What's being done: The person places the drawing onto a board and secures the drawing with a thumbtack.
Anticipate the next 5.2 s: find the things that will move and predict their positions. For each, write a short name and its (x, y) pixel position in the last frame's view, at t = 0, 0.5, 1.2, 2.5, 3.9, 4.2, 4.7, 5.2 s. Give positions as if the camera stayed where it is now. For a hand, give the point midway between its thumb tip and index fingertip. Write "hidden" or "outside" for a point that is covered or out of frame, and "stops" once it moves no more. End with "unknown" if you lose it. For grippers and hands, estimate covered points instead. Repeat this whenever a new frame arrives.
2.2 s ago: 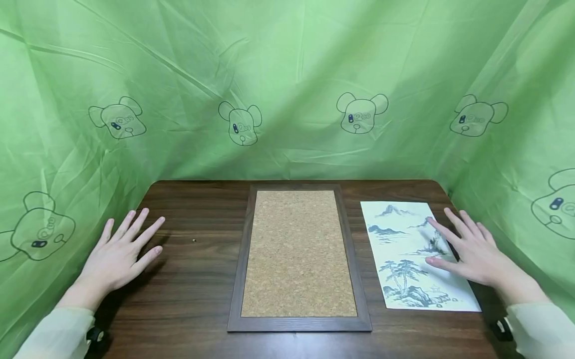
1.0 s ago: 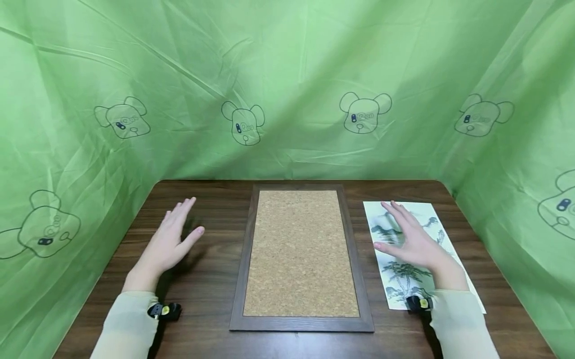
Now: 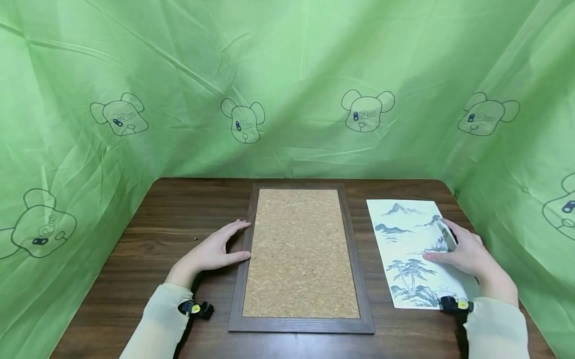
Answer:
ink landscape drawing on paper: (421, 250) (421, 245) (423, 222) (322, 233) (304, 245) stops
right hand: (437, 235) (447, 231) (452, 206) (355, 223) (338, 239) (337, 239) (339, 239) (343, 246)

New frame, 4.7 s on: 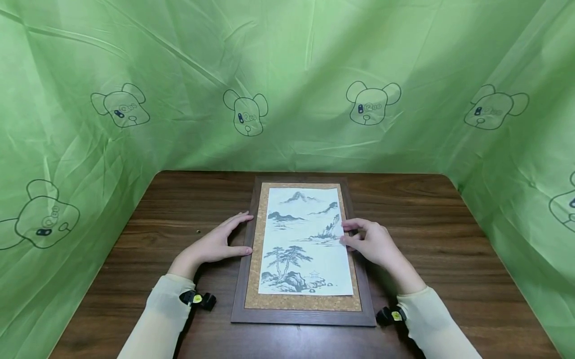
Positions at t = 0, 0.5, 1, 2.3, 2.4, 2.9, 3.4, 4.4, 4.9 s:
small metal thumbtack: (198, 231) (198, 231) (198, 231) (198, 231) (198, 231) (199, 231) (200, 230) (202, 220) (234, 210)
right hand: (341, 233) (345, 240) (342, 245) stops

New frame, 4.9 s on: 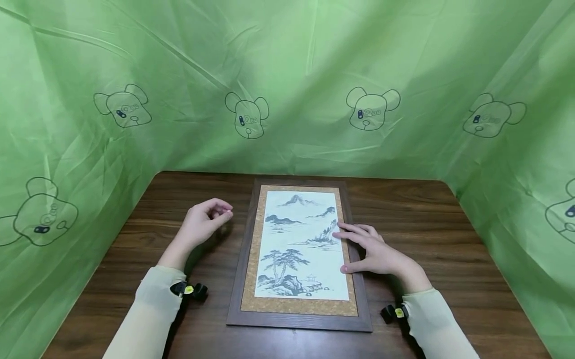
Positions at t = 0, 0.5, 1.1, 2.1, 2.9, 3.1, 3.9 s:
small metal thumbtack: (232, 211) (256, 197) (282, 189) (306, 190) (307, 194) stops
left hand: (228, 212) (253, 197) (279, 190) (304, 191) (307, 195) stops

